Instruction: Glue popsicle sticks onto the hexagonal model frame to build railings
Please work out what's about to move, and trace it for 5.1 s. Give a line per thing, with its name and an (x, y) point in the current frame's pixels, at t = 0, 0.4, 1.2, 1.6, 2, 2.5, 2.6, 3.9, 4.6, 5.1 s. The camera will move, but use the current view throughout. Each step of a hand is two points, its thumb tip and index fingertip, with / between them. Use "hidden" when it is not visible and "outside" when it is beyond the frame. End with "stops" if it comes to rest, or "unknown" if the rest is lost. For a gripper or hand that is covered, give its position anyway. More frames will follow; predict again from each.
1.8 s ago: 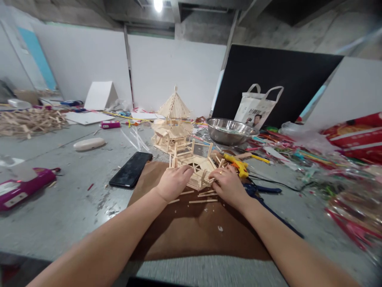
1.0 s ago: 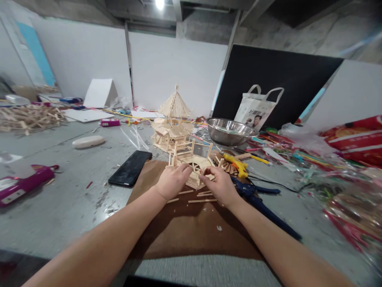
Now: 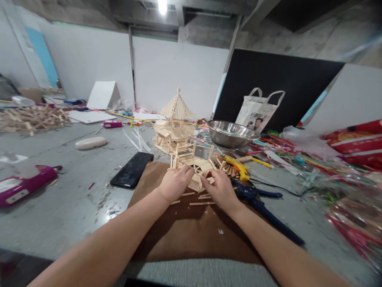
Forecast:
yellow hot glue gun: (239, 167) (239, 167) (239, 166) (240, 167) (249, 158) (257, 156) (257, 156) (241, 180) stops
thin wooden stick: hidden hidden (192, 167) (194, 175) (204, 207) (202, 207) (202, 207) (194, 186) stops
left hand: (190, 176)/(192, 173) (189, 176)/(193, 173) (195, 168)/(194, 167) (199, 175)/(197, 180) (211, 206)/(207, 213) (212, 207)/(205, 213) (212, 207)/(205, 213) (199, 185)/(194, 193) stops
right hand: (202, 177)/(203, 180) (202, 178)/(202, 179) (241, 168)/(245, 174) (245, 170)/(246, 171) (251, 161)/(245, 161) (251, 166)/(245, 162) (250, 168)/(244, 165) (240, 180)/(233, 189) (237, 181)/(234, 192) (237, 181)/(235, 192)

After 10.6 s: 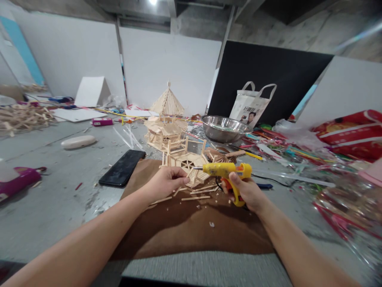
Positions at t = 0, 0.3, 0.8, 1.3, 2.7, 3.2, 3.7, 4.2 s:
yellow hot glue gun: (230, 172) (231, 172) (225, 179) stops
thin wooden stick: (184, 181) (183, 178) (174, 162) stops
left hand: (189, 181)/(185, 185) (188, 175)/(185, 179) (178, 160)/(173, 163) (177, 158)/(170, 162) (177, 158)/(170, 162) (176, 158)/(171, 162) (175, 158)/(172, 161) (176, 158)/(175, 160)
right hand: (230, 173)/(226, 184) (230, 173)/(223, 178) (223, 183)/(219, 190) (223, 185)/(221, 193) (222, 184)/(224, 193) stops

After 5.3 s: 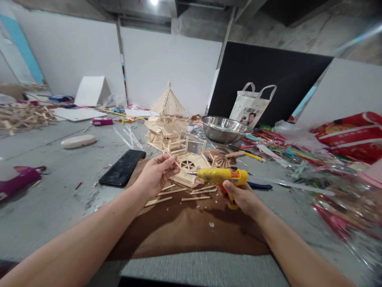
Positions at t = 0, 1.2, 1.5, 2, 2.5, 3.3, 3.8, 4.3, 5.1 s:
yellow hot glue gun: (226, 177) (229, 158) (227, 157) (219, 156) stops
thin wooden stick: (175, 162) (177, 164) (179, 165) (179, 166) (179, 167) (186, 168) (177, 168) (179, 167) (180, 166)
left hand: (176, 158)/(174, 160) (179, 162)/(180, 165) (180, 163)/(182, 166) (181, 164)/(182, 167) (179, 165)/(181, 166) (186, 166)/(189, 171) (168, 162)/(165, 166) (169, 168)/(173, 163) (170, 169)/(176, 166)
right hand: (224, 181)/(224, 192) (229, 151)/(234, 156) (220, 148)/(223, 152) (199, 159)/(198, 163) (196, 165)/(195, 167) (188, 170)/(189, 170) (188, 167)/(190, 171) (188, 166)/(189, 169) (188, 166)/(188, 168)

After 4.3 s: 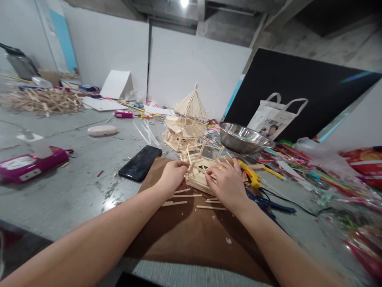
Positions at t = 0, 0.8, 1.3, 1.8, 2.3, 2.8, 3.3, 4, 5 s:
thin wooden stick: (198, 172) (198, 171) (202, 170) (204, 172) (211, 173) (212, 175) (212, 174) (207, 174) (202, 173)
left hand: (187, 171)/(191, 166) (188, 172)/(194, 171) (194, 172)/(202, 163) (201, 173)/(202, 171) (202, 172)/(201, 171) (201, 172)/(203, 169) (201, 173)/(205, 169) (202, 173)/(207, 169) (197, 174)/(193, 176)
right hand: (208, 173)/(208, 176) (207, 173)/(207, 175) (207, 173)/(207, 175) (207, 173)/(207, 175) (225, 171)/(222, 175) (225, 174)/(224, 177) (225, 175)/(223, 177) (211, 178)/(210, 176) (211, 176)/(208, 179)

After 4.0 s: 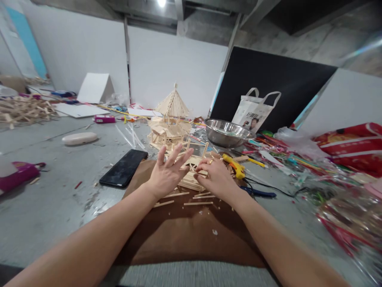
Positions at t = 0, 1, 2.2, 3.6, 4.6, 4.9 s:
left hand: (187, 171)/(191, 166) (182, 173)/(179, 175) (188, 174)/(190, 168) (187, 172)/(189, 173) stops
right hand: (196, 175)/(195, 173) (195, 172)/(193, 176) (195, 173)/(194, 173) (205, 177)/(207, 177) stops

